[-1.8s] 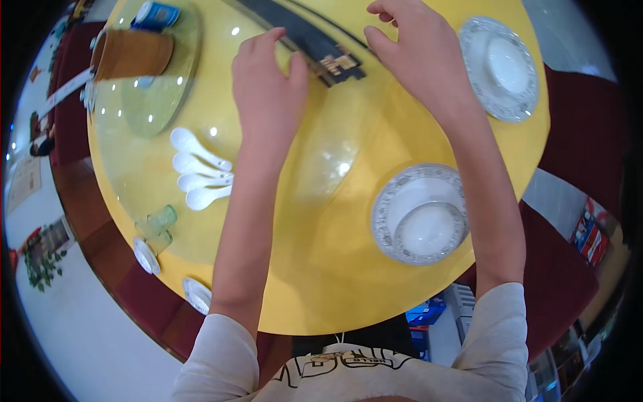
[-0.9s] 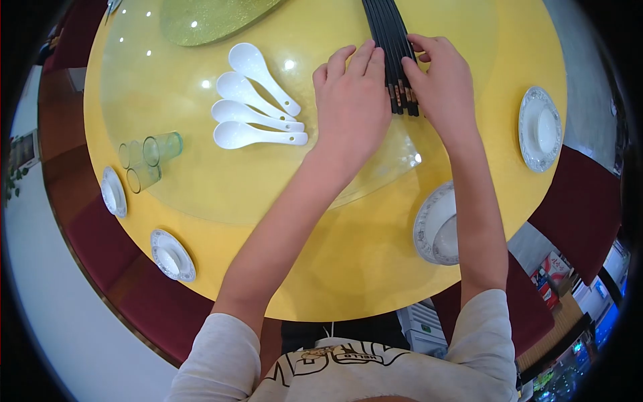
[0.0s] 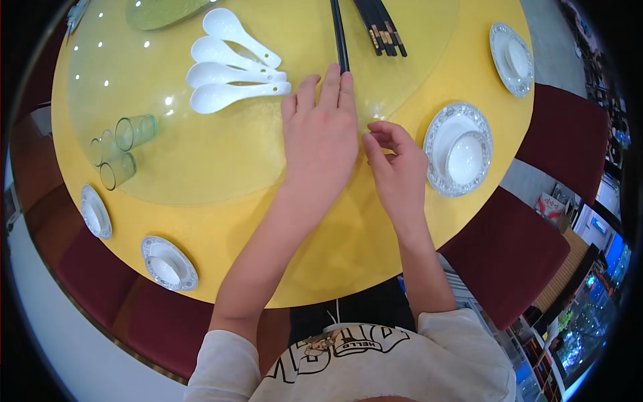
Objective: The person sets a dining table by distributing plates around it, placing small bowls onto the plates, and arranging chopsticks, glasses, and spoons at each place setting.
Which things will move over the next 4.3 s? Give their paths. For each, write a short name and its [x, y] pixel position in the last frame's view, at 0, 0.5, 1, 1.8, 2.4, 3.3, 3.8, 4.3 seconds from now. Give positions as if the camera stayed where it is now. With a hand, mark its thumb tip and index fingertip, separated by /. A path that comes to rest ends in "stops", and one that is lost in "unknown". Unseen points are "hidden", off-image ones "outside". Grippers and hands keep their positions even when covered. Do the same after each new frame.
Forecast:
pair of black chopsticks: [340, 38] [359, 100] [405, 167] [428, 173] [438, 169] stops
pair of black chopsticks: hidden hidden hidden hidden hidden hidden [367, 17] [347, 79]
left hand: [339, 116]/[340, 76] [344, 197]/[348, 161] [408, 201]/[410, 192] [442, 178]/[433, 178] [421, 188]/[415, 176] [291, 170]/[298, 161] [296, 175]/[303, 167] [325, 192]/[331, 184]
right hand: [366, 137]/[372, 127] [350, 200]/[343, 188] [419, 244]/[410, 237] [458, 228]/[450, 223] [477, 224]/[473, 217] [364, 45]/[367, 25] [371, 65]/[367, 39] [363, 152]/[372, 130]

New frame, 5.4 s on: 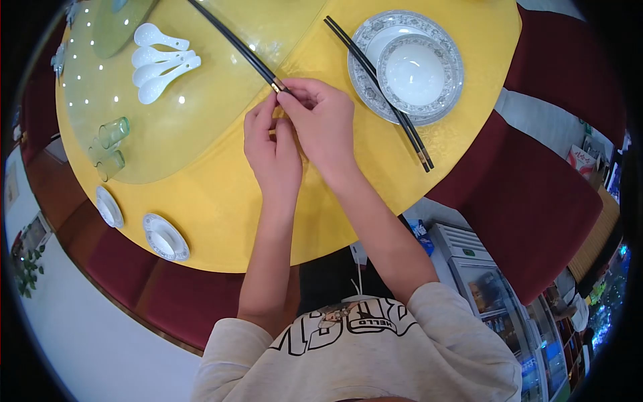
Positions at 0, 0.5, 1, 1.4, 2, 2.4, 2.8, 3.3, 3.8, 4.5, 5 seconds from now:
pair of black chopsticks: [239, 45] [366, 12] outside outside outside outside outside stops
pair of black chopsticks: hidden hidden hidden hidden hidden hidden outside [269, 19] [286, 28] [278, 73] [249, 198]
left hand: [278, 115]/[275, 95] outside outside outside outside outside [283, 18]/outside [281, 103]/[263, 68] [232, 159]/[219, 128] [250, 167]/[239, 143] [190, 220]/[199, 202]
right hand: [284, 96]/[286, 87] [475, 113]/[468, 92] [523, 39]/[516, 32] [512, 15]/[508, 11] [507, 8]/[505, 6] [512, 14]/[515, 11] [530, 54]/[530, 47] [305, 113]/[300, 107] [266, 79]/[259, 83] [279, 151]/[273, 158] [302, 253]/[304, 260]

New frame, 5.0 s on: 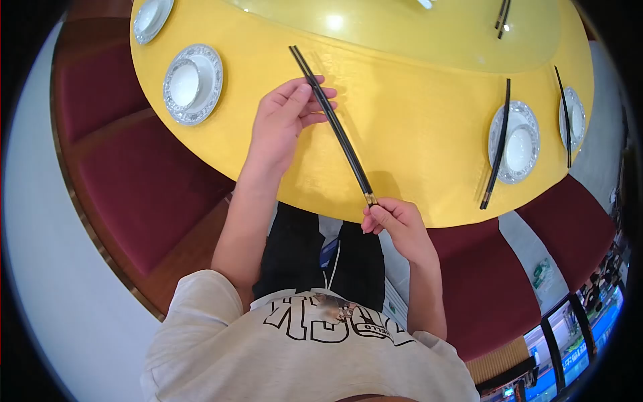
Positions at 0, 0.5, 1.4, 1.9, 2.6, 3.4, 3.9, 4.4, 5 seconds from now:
pair of black chopsticks: [334, 123] [215, 67] [217, 71] [200, 66] stops
pair of black chopsticks: [503, 16] [503, 16] [503, 16] [503, 16] [482, 24] [471, 48] outside [133, 48] [152, 35]
left hand: [304, 82]/[321, 78] [184, 35]/[190, 27] [183, 34]/[188, 33] outside [447, 38]/[447, 30] [461, 59]/[460, 46] outside [120, 47]/[126, 44] [125, 51]/[130, 50]
right hand: [373, 206]/[363, 214] [257, 124]/[256, 138] [260, 104]/[268, 106] [480, 52]/[484, 45] [448, 62]/[478, 43] [455, 82]/[442, 79] [374, 72]/[362, 71] [168, 37]/[172, 38] [173, 16]/[178, 17]

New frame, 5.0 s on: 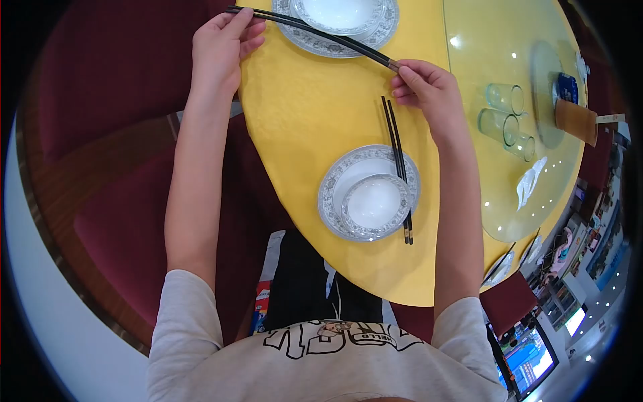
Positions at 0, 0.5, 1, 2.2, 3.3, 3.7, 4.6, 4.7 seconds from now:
pair of black chopsticks: [316, 31] [336, 37] stops
green-tinted drinking glass: [498, 126] [498, 126] [498, 126] [505, 152] outside outside outside outside
left hand: [244, 10]/[250, 15] [245, 22]/[251, 28] [372, 52]/[376, 57] [494, 161]/[507, 140] outside outside [489, 82]/[503, 65] [499, 96]/[514, 77]
right hand: [402, 67]/[394, 65] [424, 77]/[422, 72] [480, 143]/[480, 143] [496, 165]/[523, 151] [359, 2]/outside [353, 15]/outside [523, 104]/[542, 93] [523, 110]/[544, 99]

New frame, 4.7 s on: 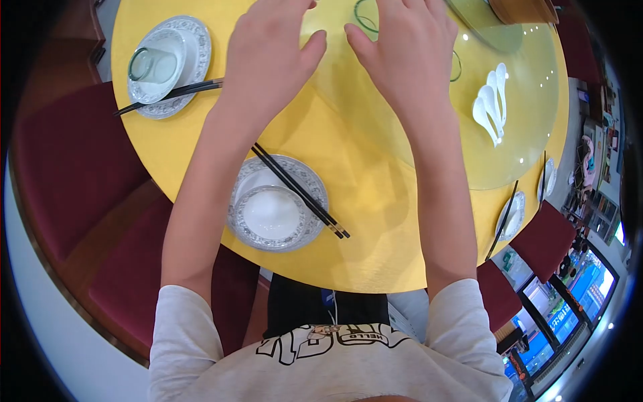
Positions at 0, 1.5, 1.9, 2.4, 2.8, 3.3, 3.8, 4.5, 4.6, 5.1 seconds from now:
green-tinted drinking glass: [366, 18] [265, 233] [271, 224] [266, 222] stops
green-tinted drinking glass: [452, 66] [452, 66] [452, 66] [452, 66] [452, 66] [436, 76] [441, 100] [502, 218] [512, 228] [517, 237]
left hand: [318, 31]/outside [263, 250]/[234, 232] [265, 238]/[246, 220] [275, 244]/[256, 221] [337, 172]/[347, 141] [449, 92]/[470, 67] [441, 119]/[466, 100] [506, 234]/[515, 206] [516, 243]/[524, 215] [517, 245]/[532, 238]
right hand: [363, 20]/outside [281, 242]/[255, 213] [286, 232]/[261, 204] [299, 235]/[279, 206] [433, 145]/[449, 123] [447, 89]/[472, 57] [455, 108]/[474, 82] [511, 236]/[517, 210] [517, 244]/[523, 220] [513, 248]/[528, 242]

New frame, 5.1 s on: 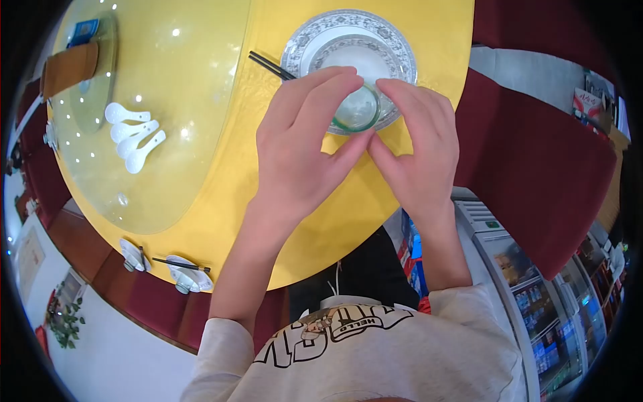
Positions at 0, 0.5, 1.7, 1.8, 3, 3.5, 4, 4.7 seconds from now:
green-tinted drinking glass: [354, 107] [368, 87] [352, 80] stops
clear drinking glass: [121, 199] [121, 199] [121, 199] [117, 198] [119, 210] [131, 47] hidden hidden
left hand: [360, 125]/[354, 78] [359, 98]/[373, 61] [111, 227]/[95, 228] [111, 224]/[95, 222] [111, 234]/[94, 234] [109, 83]/[70, 70] unknown
right hand: [374, 133]/[380, 86] [376, 115]/[385, 66] [126, 219]/[110, 206] [128, 215]/[111, 201] [117, 214]/[120, 203] [118, 30]/[126, 45] unknown

